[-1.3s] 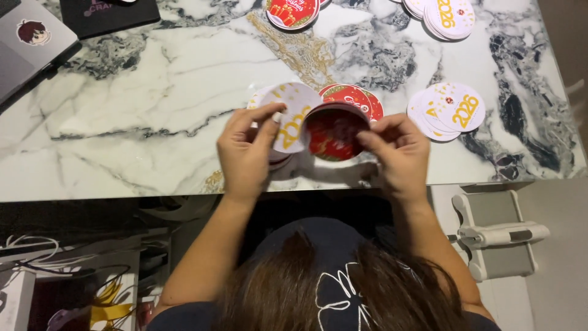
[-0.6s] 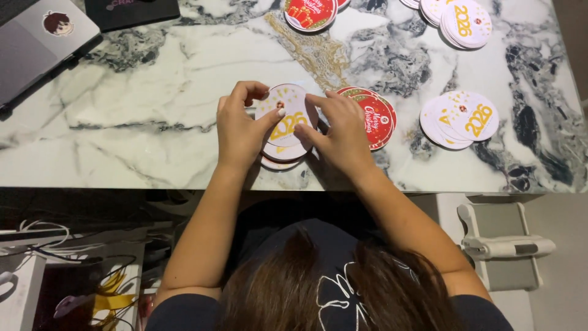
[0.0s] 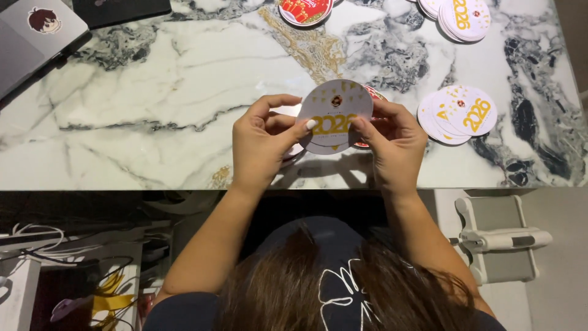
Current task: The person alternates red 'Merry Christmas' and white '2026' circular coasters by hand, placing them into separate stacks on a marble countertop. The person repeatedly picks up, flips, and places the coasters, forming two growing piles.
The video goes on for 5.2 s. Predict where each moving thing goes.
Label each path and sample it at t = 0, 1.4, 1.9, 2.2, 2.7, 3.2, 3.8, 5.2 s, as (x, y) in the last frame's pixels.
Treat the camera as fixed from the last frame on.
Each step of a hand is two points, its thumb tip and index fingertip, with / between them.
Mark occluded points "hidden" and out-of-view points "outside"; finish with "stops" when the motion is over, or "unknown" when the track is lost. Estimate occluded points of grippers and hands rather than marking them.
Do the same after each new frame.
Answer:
white 2026 coasters: (336, 114) (481, 112) (470, 114) (470, 114) (470, 114) (470, 114) (470, 114) hidden
red Christmas coaster: hidden (396, 113) (376, 107) (376, 107) (376, 107) (376, 107) (376, 107) hidden
white 2026 coasters: hidden hidden (283, 128) (282, 130) (341, 122) (355, 121) (358, 130) (471, 115)
left hand: (315, 124)/(299, 103) (360, 92)/(358, 73) (276, 154)/(259, 107) (275, 147)/(263, 101) (314, 133)/(311, 106) (322, 127)/(319, 103) (330, 128)/(329, 122) (332, 130)/(321, 130)
right hand: (352, 119)/(367, 103) (500, 118)/(516, 111) (311, 143)/(319, 117) (299, 138)/(314, 113) (362, 128)/(375, 120) (368, 139)/(390, 108) (377, 145)/(398, 123) (422, 116)/(445, 94)

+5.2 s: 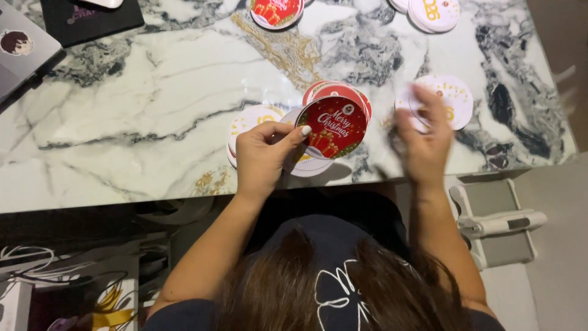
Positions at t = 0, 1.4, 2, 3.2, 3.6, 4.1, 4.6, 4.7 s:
red Christmas coaster with gifts: (333, 128) (346, 95) stops
white 2026 coasters: hidden (313, 120) (336, 130) (342, 134) (341, 142) (350, 139) (412, 103) (469, 89)
red Christmas coasters with gifts: hidden hidden (295, 139) (301, 121) (307, 124) (316, 134) (336, 102) (338, 104)
left hand: (308, 129)/(298, 129) (289, 129)/(261, 98) (302, 132)/(299, 114) (308, 141)/(306, 134) (309, 140)/(311, 131) (308, 133)/(315, 134) (306, 94)/(301, 63) (319, 94)/(315, 60)
right hand: (396, 107)/(416, 84) (321, 132)/(330, 123) (344, 138)/(346, 126) (351, 141)/(361, 122) (349, 150)/(355, 132) (354, 146)/(362, 128) (412, 124)/(438, 102) (466, 106)/(506, 83)

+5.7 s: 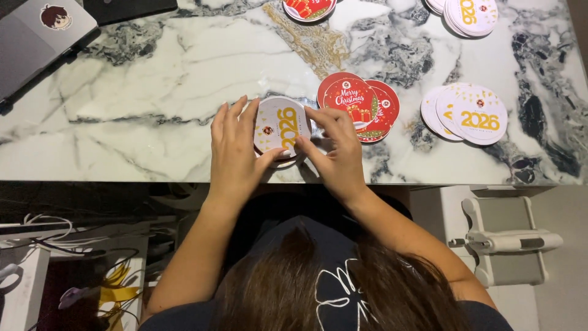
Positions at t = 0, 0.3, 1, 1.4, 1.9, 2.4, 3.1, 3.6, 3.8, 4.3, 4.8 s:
white 2026 coasters: (280, 127) (314, 125) (367, 125) (374, 129) (437, 105) (480, 113) stops
red Christmas coasters with gifts: hidden hidden hidden (368, 98) (359, 121) (371, 128) (351, 135) (382, 110) (390, 101) stops
white 2026 coasters: hidden hidden hidden hidden hidden (333, 108) (321, 99) (320, 107) (343, 117) (347, 123) (402, 113)
left hand: (284, 154)/(255, 99) (291, 138)/(283, 101) (332, 131)/(317, 103) (334, 132)/(324, 102) (329, 133)/(316, 108) (331, 136)/(324, 120) (318, 129)/(308, 116) (299, 125)/(269, 82) (316, 132)/(298, 97) (319, 134)/(295, 105) (321, 133)/(299, 107)
right hand: (296, 139)/(306, 109) (336, 124)/(344, 113) (383, 134)/(398, 114) (393, 131)/(404, 124) (446, 119)/(458, 117) (433, 120)/(449, 98) (361, 145)/(379, 142) (382, 114)/(413, 100) (372, 117)/(379, 93) (368, 140)/(383, 126) (412, 129)/(437, 125)

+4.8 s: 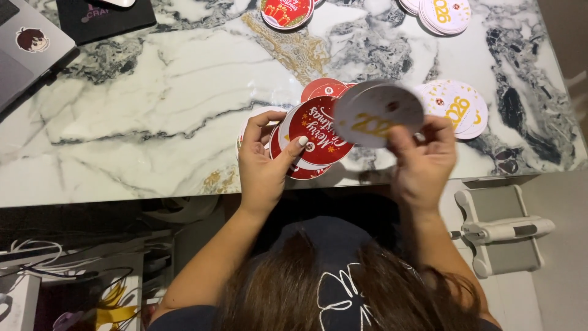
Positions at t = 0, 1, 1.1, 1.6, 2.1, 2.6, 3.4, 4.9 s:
white 2026 coasters: (380, 114) (455, 108) (455, 108) (455, 108) (455, 108) (455, 108) (455, 108) hidden
red Christmas coaster: (320, 131) (325, 133) (327, 135) (331, 144) (330, 141) (329, 143) (363, 101) hidden
white 2026 coasters: (287, 138) (287, 139) (286, 137) (297, 131) (300, 164) (298, 164) (323, 129) (436, 104)
red Christmas coasters: hidden hidden hidden hidden hidden hidden (284, 143) (355, 113)
left hand: (304, 138)/(280, 114) (307, 140)/(271, 125) (307, 140)/(275, 124) (310, 148)/(305, 145) (295, 138)/(300, 144) (292, 136)/(301, 138) (298, 140)/(276, 107) (380, 167)/(383, 102)
right hand: (393, 128)/(416, 122) (339, 146)/(362, 115) (347, 147)/(365, 119) (348, 144)/(364, 137) (350, 138)/(358, 109) (346, 137)/(346, 116) (338, 139)/(359, 110) (389, 125)/(418, 82)

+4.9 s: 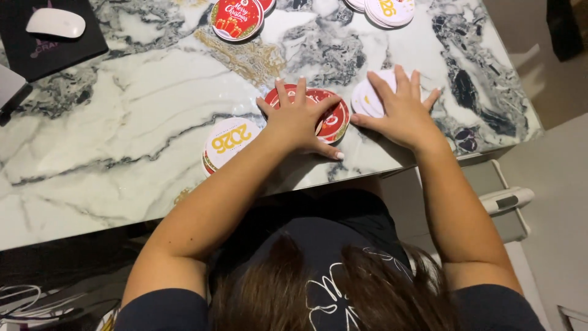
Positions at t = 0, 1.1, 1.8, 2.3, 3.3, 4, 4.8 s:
white 2026 coasters: (379, 96) (377, 228) (434, 70) (408, 13) (401, 19) stops
red Christmas coasters: (311, 114) (318, 255) (297, 232) (226, 21) (217, 35) stops
white 2026 coasters: (231, 143) (231, 143) (231, 143) (231, 143) (265, 156) (268, 154) (310, 84)
bunch of red and white coasters: hidden (229, 173) (229, 173) (229, 173) (270, 166) (274, 166) (282, 98)
stack of coasters with white 2026 top: hidden hidden hidden hidden (275, 170) (279, 170) (267, 158)
left hand: (343, 163)/(338, 99) (287, 290)/(333, 236) (270, 253)/(305, 217) (241, 38)/outside (287, 189)/(250, 131) (288, 180)/(250, 125) (293, 95)/(274, 71)
right hand: (346, 121)/(370, 75) (389, 238)/(383, 189) (437, 83)/(473, 30) (379, 33)/(386, 12) (273, 193)/(267, 134) (280, 161)/(287, 127) (324, 104)/(339, 94)

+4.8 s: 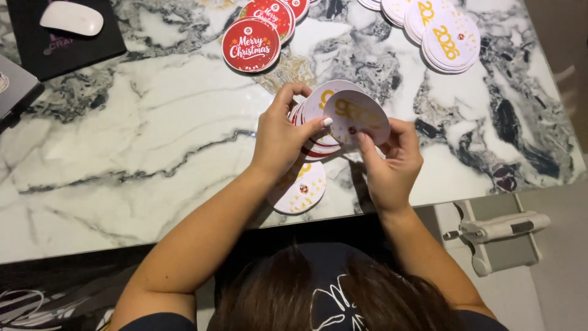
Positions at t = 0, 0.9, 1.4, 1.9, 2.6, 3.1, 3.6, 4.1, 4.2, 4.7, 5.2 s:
white 2026 coasters: (354, 117) (426, 117) (395, 140) (395, 140) (395, 140) (395, 140) (395, 140) (395, 140) (395, 140) hidden hidden
red Christmas coasters: hidden (318, 123) (314, 124) (305, 124) (332, 98) (338, 79) (329, 96) (329, 96) (329, 96) (329, 96) hidden
white 2026 coasters: hidden hidden hidden hidden hidden (261, 67) (310, 91) (398, 89) (433, 96) (425, 130) (425, 130)
red Christmas coasters: hidden hidden hidden hidden hidden hidden (294, 117) (317, 105) (318, 105) (328, 111) (332, 92)
bunch of red and white coasters: (317, 124) (311, 142) (308, 141) (305, 140) (308, 130) (262, 92) (280, 117) (294, 125) (293, 126) (296, 133) (288, 107)
left hand: (328, 121)/(310, 93) (314, 120)/(312, 92) (315, 114)/(310, 81) (313, 112)/(306, 80) (313, 118)/(307, 81) (250, 76)/(235, 45) (284, 100)/(282, 67) (300, 108)/(294, 73) (302, 105)/(294, 73) (311, 114)/(302, 88) (284, 97)/(279, 71)
right hand: (360, 132)/(378, 124) (432, 127)/(482, 89) (340, 129)/(361, 96) (337, 126)/(351, 98) (361, 100)/(380, 96) (363, 81)/(381, 57) (325, 102)/(351, 68) (418, 99)/(437, 90) (457, 102)/(478, 94) (333, 114)/(354, 88) (354, 94)/(366, 76)

